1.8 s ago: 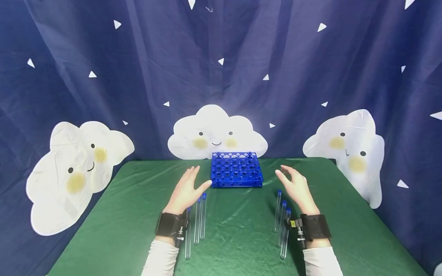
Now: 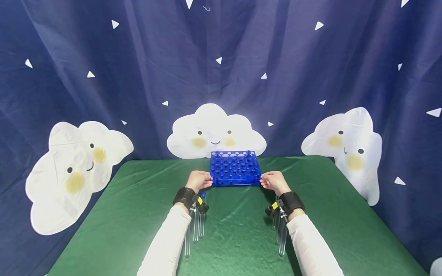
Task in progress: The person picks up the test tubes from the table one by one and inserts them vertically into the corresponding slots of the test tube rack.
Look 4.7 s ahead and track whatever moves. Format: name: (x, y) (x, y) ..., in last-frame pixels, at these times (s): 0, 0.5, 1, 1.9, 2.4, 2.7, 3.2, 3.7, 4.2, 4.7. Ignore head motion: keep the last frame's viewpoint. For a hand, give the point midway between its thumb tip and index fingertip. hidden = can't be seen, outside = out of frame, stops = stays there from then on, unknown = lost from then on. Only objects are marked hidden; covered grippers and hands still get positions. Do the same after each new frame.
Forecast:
blue test tube rack: (235, 169) (236, 169) (238, 171) (240, 184) (240, 197) (240, 203) (240, 208) stops
left hand: (211, 177) (211, 177) (211, 180) (210, 195) (208, 209) (207, 216) (208, 222) (207, 221) (197, 210) (184, 216)
right hand: (262, 178) (262, 178) (265, 180) (272, 198) (273, 212) (273, 221) (274, 227) stops

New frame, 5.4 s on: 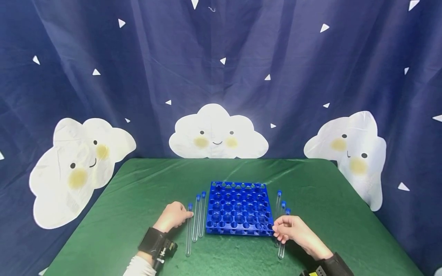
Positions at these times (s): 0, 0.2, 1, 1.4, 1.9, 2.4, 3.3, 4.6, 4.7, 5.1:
clear test tube with blue cap: (189, 230) (188, 229) (186, 213) (188, 201) (199, 187) (208, 185) (211, 192) stops
left hand: (189, 218) (188, 218) (187, 197) (187, 187) (196, 178) (205, 178) (210, 185) (199, 197) (199, 200) (200, 207)

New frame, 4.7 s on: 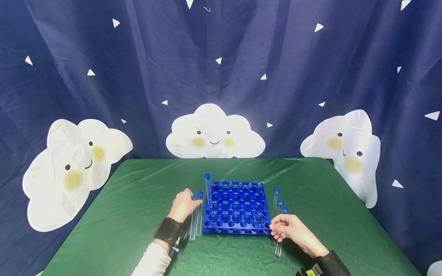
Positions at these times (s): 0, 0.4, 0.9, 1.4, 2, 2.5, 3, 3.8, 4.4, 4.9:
clear test tube with blue cap: (194, 219) (195, 218) (195, 218) (196, 212) (198, 195) (207, 187) (215, 186) (218, 190) stops
left hand: (196, 200) (197, 207) (197, 207) (198, 198) (196, 180) (204, 175) (213, 179) (218, 183) stops

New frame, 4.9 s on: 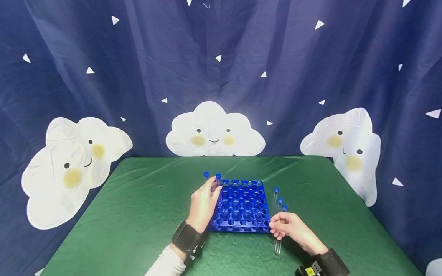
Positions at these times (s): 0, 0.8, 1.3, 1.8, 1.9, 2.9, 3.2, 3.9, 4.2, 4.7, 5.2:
clear test tube with blue cap: (199, 214) (199, 214) (199, 214) (199, 213) (199, 212) (199, 199) (198, 193) (209, 188) (218, 188) (225, 186) (229, 189)
left hand: (218, 183) (200, 182) (198, 191) (199, 203) (199, 204) (197, 187) (195, 183) (206, 180) (216, 181) (224, 182) (227, 184)

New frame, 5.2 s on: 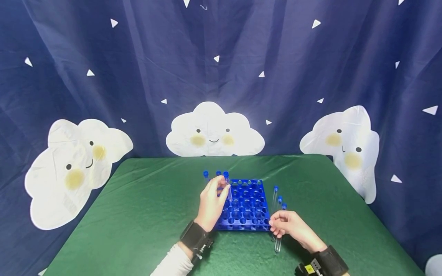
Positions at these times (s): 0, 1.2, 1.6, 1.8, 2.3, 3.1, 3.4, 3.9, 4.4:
left hand: (227, 183) (229, 184) (228, 184) (225, 186) (205, 199) (207, 216) stops
right hand: (270, 226) (270, 226) (270, 226) (270, 226) (270, 226) (270, 226) (270, 226) (271, 224) (285, 209)

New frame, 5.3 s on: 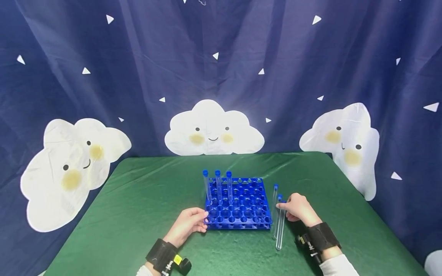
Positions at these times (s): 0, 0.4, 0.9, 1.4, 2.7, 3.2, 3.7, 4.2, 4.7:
clear test tube with blue cap: (282, 225) (283, 223) (284, 221) (281, 203) (246, 181) (243, 186) stops
right hand: (282, 211) (281, 210) (282, 203) (279, 185) (249, 170) (243, 174) (242, 177) (242, 178) (251, 175)

